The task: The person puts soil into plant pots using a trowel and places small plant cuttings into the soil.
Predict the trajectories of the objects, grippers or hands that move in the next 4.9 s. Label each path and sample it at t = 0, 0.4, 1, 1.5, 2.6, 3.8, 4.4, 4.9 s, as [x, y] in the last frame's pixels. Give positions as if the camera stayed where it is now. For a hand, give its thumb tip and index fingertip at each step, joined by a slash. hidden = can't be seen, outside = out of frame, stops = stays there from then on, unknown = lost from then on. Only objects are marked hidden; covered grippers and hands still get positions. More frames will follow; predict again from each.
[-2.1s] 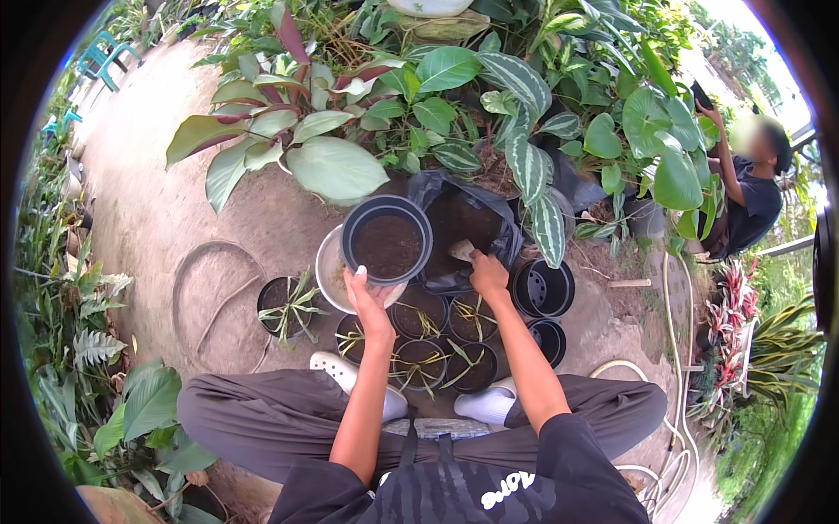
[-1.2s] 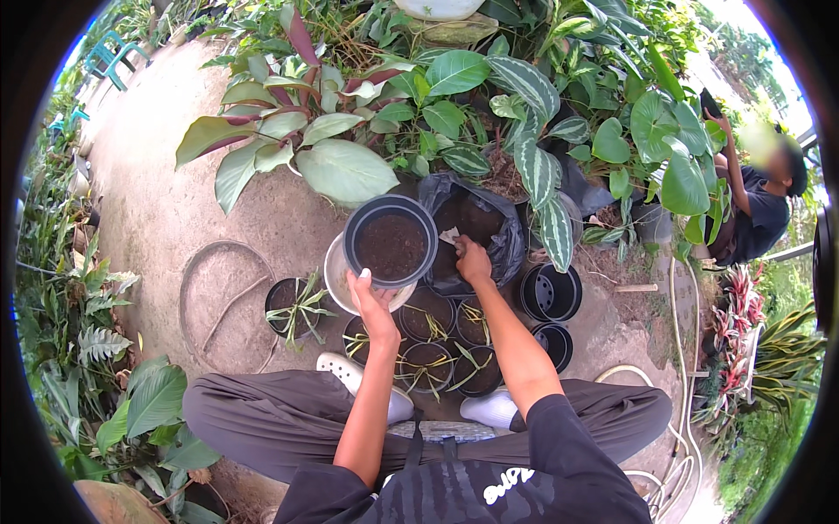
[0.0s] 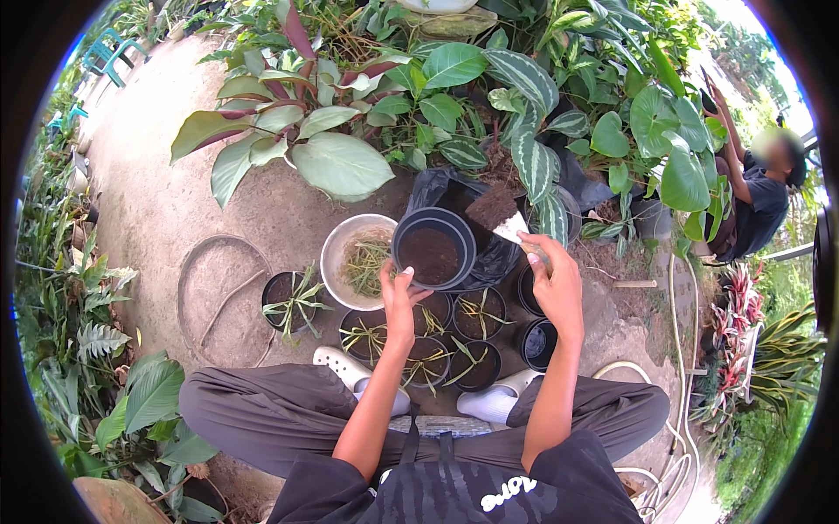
dark gray plastic plant pot: [434, 249] [439, 248] [460, 263] [412, 243] [405, 238] [394, 236] stops
flat metal trowel: [515, 232] [483, 239] [476, 276] [511, 238] [500, 256] [481, 248] [457, 234] [459, 229]
left hand: [407, 271]/[397, 260] [412, 269]/[400, 256] [426, 276]/[414, 250] [384, 267]/[379, 257] [374, 263]/[381, 254] [365, 264]/[378, 252] stops
right hand: [536, 260]/[528, 238] [510, 265]/[494, 247] [504, 295]/[489, 279] [542, 268]/[528, 252] [506, 256]/[504, 250] [490, 254]/[485, 246] [462, 243]/[458, 233] [466, 242]/[461, 229]

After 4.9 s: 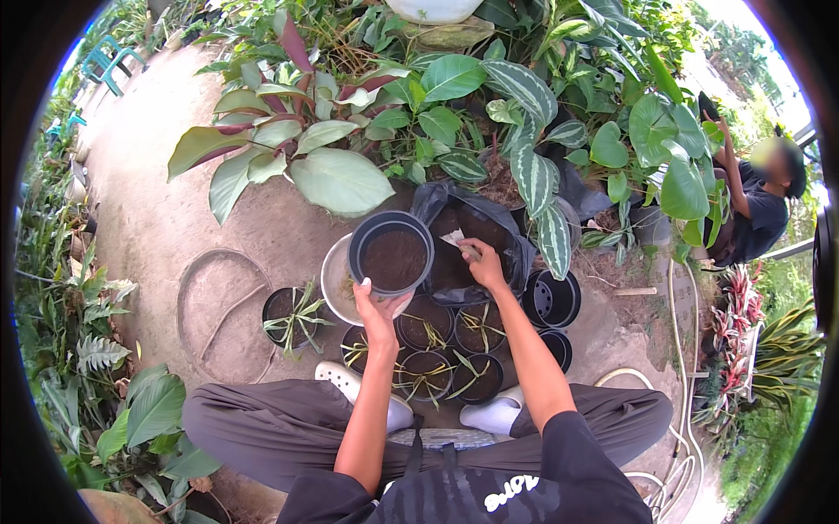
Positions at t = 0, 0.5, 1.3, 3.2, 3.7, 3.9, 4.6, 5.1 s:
dark gray plastic plant pot: [392, 253] [427, 262] [451, 266] [390, 254] stops
flat metal trowel: [459, 242] [510, 245] [508, 247] [465, 241] [452, 240] [461, 250] [463, 253] [454, 251]
left hand: [364, 281]/[375, 269] [396, 284]/[386, 271] [421, 288]/[410, 272] [358, 285]/[364, 272] [355, 285]/[356, 273] [358, 283]/[361, 271] stops
right hand: [466, 255]/[462, 242] [523, 269]/[518, 250] [537, 280]/[524, 260] [474, 249]/[468, 243] [462, 252]/[456, 241] [471, 260]/[465, 249] [474, 268]/[464, 254] [465, 264]/[456, 250]

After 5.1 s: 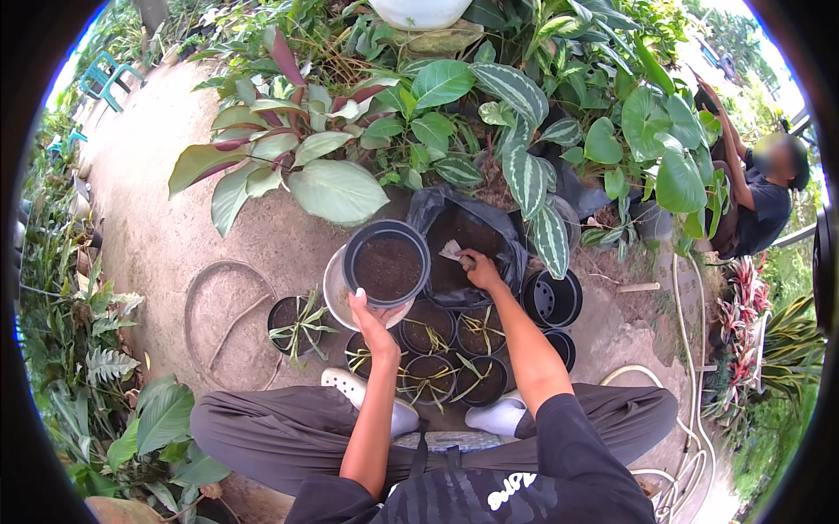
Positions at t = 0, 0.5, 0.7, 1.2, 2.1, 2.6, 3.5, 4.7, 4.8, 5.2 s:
dark gray plastic plant pot: [387, 262] [391, 262] [383, 266] [391, 265] [468, 260] [483, 251] [472, 253] [468, 240] [471, 242] [462, 241]
flat metal trowel: [456, 254] [456, 249] [446, 250] [464, 250] [502, 282] [505, 276] [513, 275] [504, 264] [505, 264] [497, 268]
left hand: [355, 293]/[366, 280] [361, 291]/[362, 281] [352, 296]/[363, 284] [362, 293]/[363, 282] [434, 275]/[421, 263] [454, 268]/[430, 255] [430, 263]/[420, 244] [423, 247]/[436, 244] [423, 249]/[444, 249] [420, 253]/[428, 246]
right hand: [467, 267]/[458, 254] [461, 261]/[456, 247] [449, 263]/[446, 247] [469, 265]/[464, 248] [524, 301]/[511, 282] [519, 291]/[510, 278] [523, 294]/[530, 272] [518, 287]/[515, 267] [518, 289]/[515, 269] [509, 292]/[508, 271]

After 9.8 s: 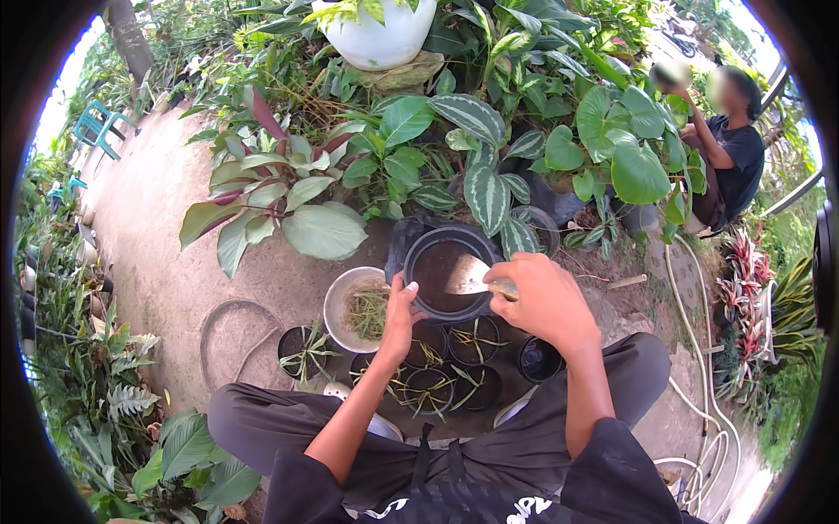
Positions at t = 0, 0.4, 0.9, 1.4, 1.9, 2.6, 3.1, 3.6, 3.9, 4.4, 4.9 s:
dark gray plastic plant pot: [451, 272] [449, 271] [460, 285] [397, 264] [372, 275] [375, 277] [392, 278] [431, 273] [426, 272] [443, 279] [445, 283]
flat metal trowel: [478, 278] [492, 287] [471, 286] [480, 257] [469, 285] [440, 269] [463, 252] [481, 263] [471, 261] [464, 280] [457, 288]
left hand: [411, 284]/[413, 269] [411, 283]/[411, 271] [417, 286]/[421, 276] [365, 282]/[372, 276] [337, 294]/[351, 285] [342, 298]/[343, 290] [358, 296]/[362, 290] [397, 283]/[397, 274] [391, 285]/[390, 276] [405, 284]/[403, 274] [405, 285]/[401, 276]
right hand: [499, 301]/[494, 281] [512, 307]/[509, 288] [496, 309]/[488, 287] [506, 281]/[500, 261] [475, 299]/[477, 287] [446, 283]/[444, 269] [473, 273]/[473, 257] [501, 289]/[495, 270] [503, 288]/[492, 273] [497, 300]/[483, 289] [490, 304]/[476, 296]

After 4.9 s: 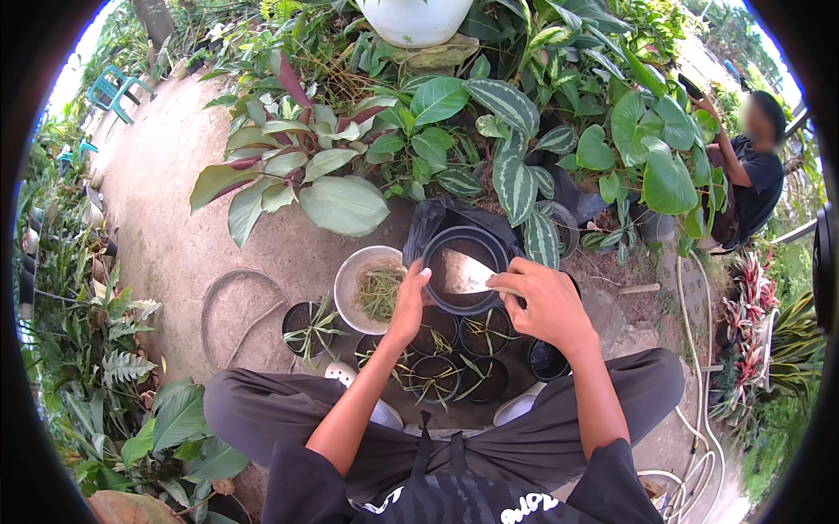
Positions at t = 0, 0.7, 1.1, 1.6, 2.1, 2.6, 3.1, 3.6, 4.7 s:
dark gray plastic plant pot: [464, 270] [456, 265] [457, 265] [461, 276] [457, 277] [457, 275] [460, 276] [464, 280] [411, 255]
flat metal trowel: [480, 276] [489, 287] [489, 275] [504, 299] [500, 300] [497, 291] [498, 288] [486, 283] [504, 255]
left hand: [424, 269]/[418, 259] [418, 269]/[412, 260] [419, 271]/[413, 258] [423, 274]/[417, 262] [418, 277]/[415, 267] [412, 275]/[421, 272] [419, 276]/[414, 267] [424, 276]/[422, 266] [372, 265]/[389, 263]
right hand: [512, 296]/[499, 287] [518, 303]/[509, 290] [518, 289]/[516, 285] [524, 313]/[519, 302] [516, 316]/[512, 303] [516, 309]/[509, 296] [518, 308]/[510, 291] [507, 309]/[501, 292] [526, 277]/[521, 270]

